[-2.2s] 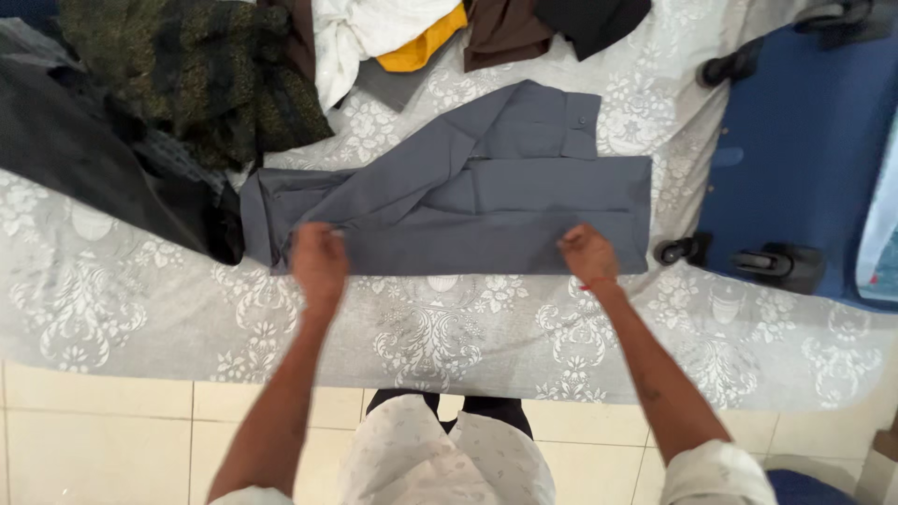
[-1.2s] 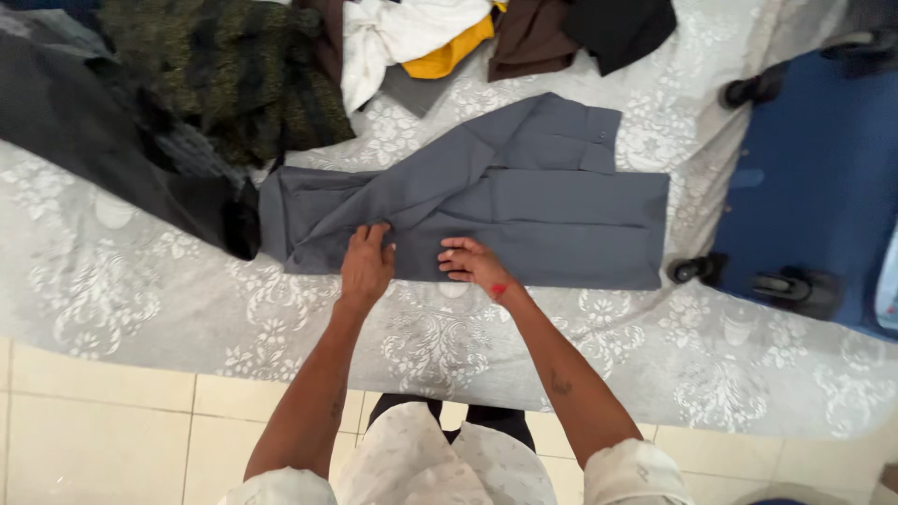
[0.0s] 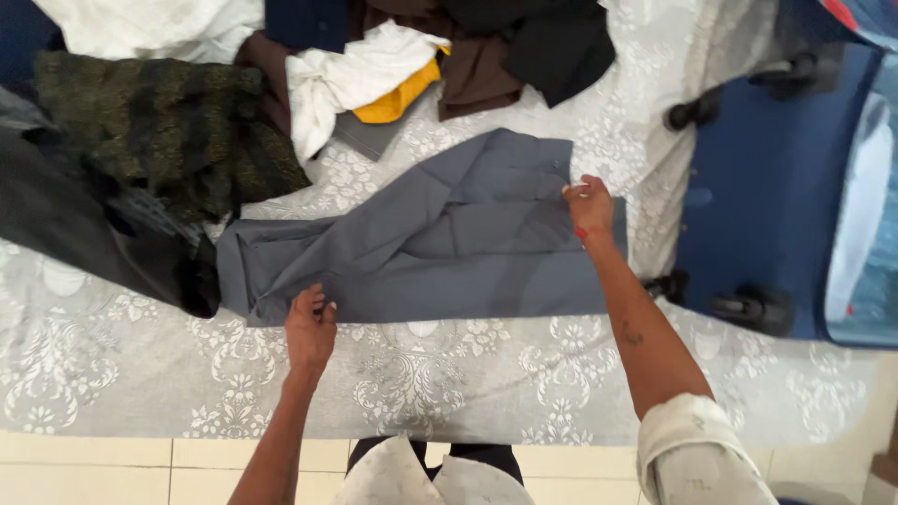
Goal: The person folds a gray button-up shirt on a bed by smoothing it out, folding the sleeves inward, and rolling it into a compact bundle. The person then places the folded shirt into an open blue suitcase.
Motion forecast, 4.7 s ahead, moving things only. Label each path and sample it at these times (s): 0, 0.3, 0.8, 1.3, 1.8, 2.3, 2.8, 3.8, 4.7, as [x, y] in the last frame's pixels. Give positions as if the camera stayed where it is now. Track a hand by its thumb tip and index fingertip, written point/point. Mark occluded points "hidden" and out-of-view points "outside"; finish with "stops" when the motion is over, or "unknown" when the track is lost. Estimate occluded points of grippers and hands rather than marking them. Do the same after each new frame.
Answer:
gray button-up shirt: [428, 255] [421, 255] [403, 286] [411, 288] [412, 287] [420, 280] [417, 286] [418, 281] [404, 288]
left hand: [329, 306]/[320, 287] [318, 298]/[309, 286] [295, 299]/[291, 288] [288, 304]/[297, 294] [283, 306]/[291, 297] [296, 301]/[294, 303] [285, 322]/[255, 318] [385, 265]/[373, 243] [306, 268]/[352, 271]
right hand: [573, 186]/[586, 178] [549, 161]/[572, 154] [637, 215]/[626, 210] [625, 301]/[609, 293] [593, 346]/[584, 329] [569, 330]/[585, 331] [549, 344]/[577, 307] [616, 290]/[626, 292] [365, 331]/[370, 302]

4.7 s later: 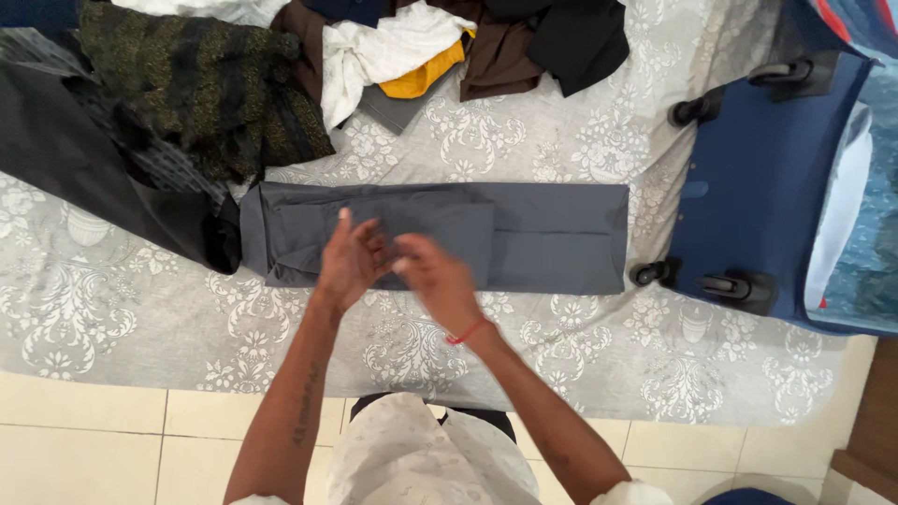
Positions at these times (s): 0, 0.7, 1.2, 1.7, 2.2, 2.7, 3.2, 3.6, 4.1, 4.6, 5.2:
left hand: [342, 215]/[382, 223] [307, 238]/[295, 232] [312, 247]/[294, 239] [309, 249]/[291, 242] [307, 245]/[295, 243] [307, 246]/[296, 250] [305, 249]/[290, 251] [380, 252]/[377, 235] [432, 238]/[452, 215] [451, 254]/[458, 210] [476, 246]/[475, 204]
right hand: [401, 269]/[406, 244] [468, 310]/[470, 292] [459, 252]/[468, 235] [462, 237]/[474, 225] [447, 232]/[445, 219] [461, 233]/[460, 215] [445, 237]/[445, 216] [462, 255]/[461, 241] [457, 278]/[453, 271] [486, 260]/[481, 249] [536, 229]/[539, 211]

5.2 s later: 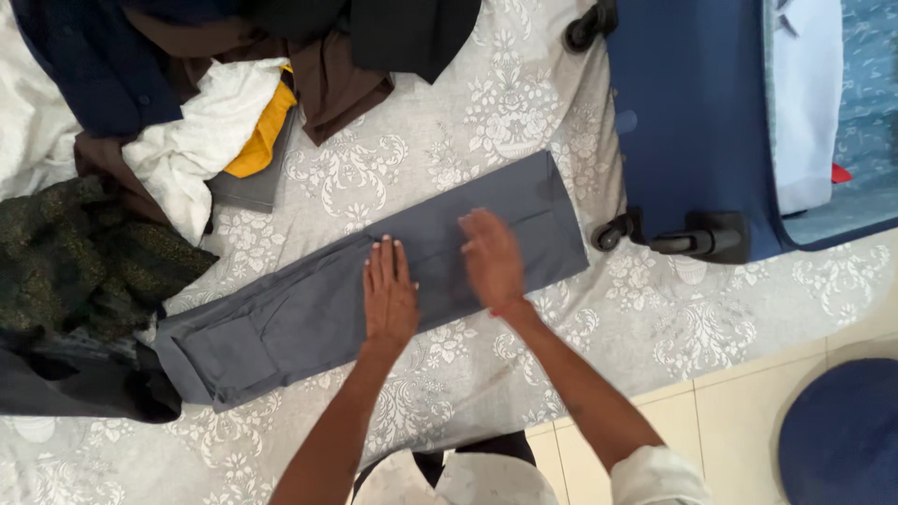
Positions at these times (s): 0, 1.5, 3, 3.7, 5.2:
gray button-up shirt: [376, 288] [359, 293] [339, 288] [239, 339] [298, 322]
left hand: [416, 281]/[395, 241] [432, 263]/[400, 231] [362, 322]/[338, 287] [232, 411]/[250, 373] [274, 286]/[326, 249]
right hand: [471, 243]/[465, 223] [499, 220]/[502, 185] [513, 230]/[528, 221] [174, 478]/[171, 438] [310, 405]/[302, 388]

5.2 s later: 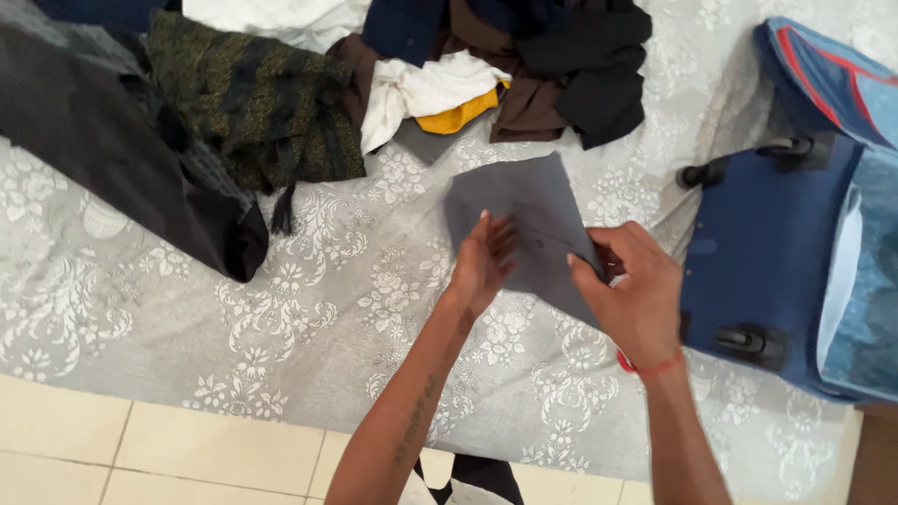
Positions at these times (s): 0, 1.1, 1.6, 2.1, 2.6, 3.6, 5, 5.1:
gray button-up shirt: [526, 231] [529, 303] [528, 309] [523, 312] [526, 302] [524, 309] [516, 319] [517, 317]
left hand: [483, 215]/[507, 218] [444, 334]/[437, 331] [456, 335]/[452, 330] [508, 259]/[496, 278] [538, 229]/[527, 238] [512, 235]/[506, 236] [427, 346]/[420, 344] [427, 346]/[420, 342]
right hand: [575, 260]/[587, 241] [510, 401]/[516, 414] [517, 398]/[520, 407] [581, 322]/[575, 326] [598, 299]/[594, 302] [595, 327]/[584, 328] [509, 408]/[513, 415] [511, 407]/[516, 416]

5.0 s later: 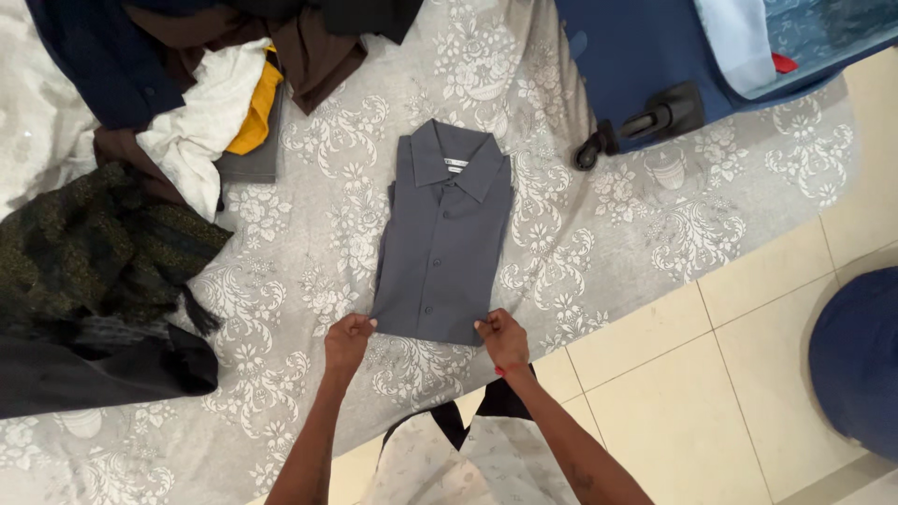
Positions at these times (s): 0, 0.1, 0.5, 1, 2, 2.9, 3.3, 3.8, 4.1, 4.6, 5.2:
gray button-up shirt: [443, 238] [442, 237] [442, 239] [442, 240] [444, 239] [442, 246] [448, 248] [452, 262] [474, 272] [559, 234] outside
left hand: [374, 323]/[370, 323] [373, 323]/[367, 322] [371, 322]/[368, 324] [371, 299]/[369, 307] [393, 247]/[386, 257] [382, 326]/[376, 333] [404, 276]/[383, 271] [418, 279]/[409, 252] [444, 291]/[430, 256] [549, 273]/[514, 224] outside
right hand: [479, 324]/[489, 326] [479, 324]/[490, 327] [478, 333]/[487, 337] [476, 316]/[487, 319] [477, 303]/[486, 311] [482, 328]/[494, 334] [480, 286]/[488, 285] [492, 280]/[490, 267] [518, 275]/[510, 252] [630, 220]/[606, 178] outside

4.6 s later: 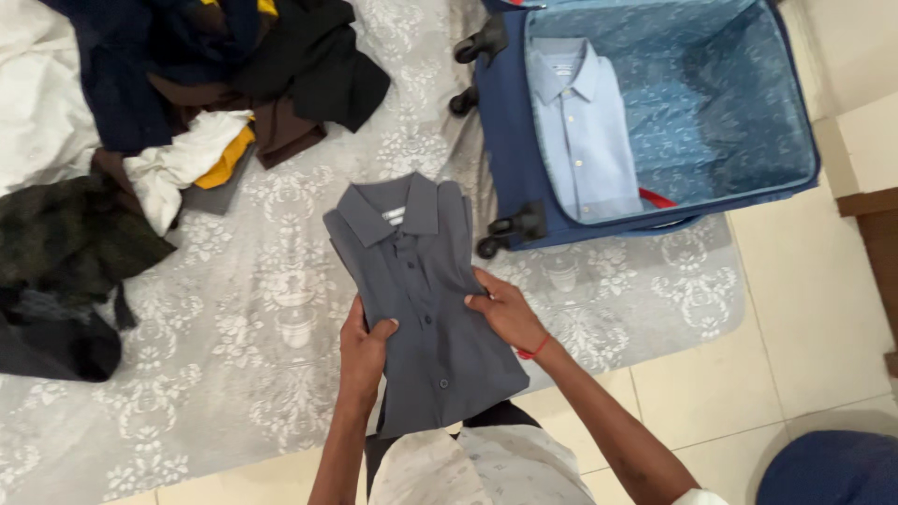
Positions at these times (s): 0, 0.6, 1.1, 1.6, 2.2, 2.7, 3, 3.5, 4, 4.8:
gray button-up shirt: [424, 306] [665, 146] [604, 104] [596, 107] [587, 112] [588, 117] [585, 121] [586, 116] [576, 119] [583, 107]
left hand: [391, 326]/[380, 288] [634, 145]/[607, 105] [594, 139]/[550, 109] [588, 166]/[548, 127] [574, 182]/[574, 140] [607, 206]/[590, 208] [594, 208]/[578, 215] [590, 210]/[575, 208] [586, 217]/[573, 210] [545, 161]/[546, 137]
right hand: [470, 300]/[460, 267] [711, 148]/[701, 120] [637, 136]/[639, 124] [631, 141]/[643, 116] [627, 145]/[644, 112] [609, 158]/[616, 153] [604, 192]/[608, 192] [562, 110]/[583, 57] [537, 113]/[562, 61] [540, 104]/[519, 120]

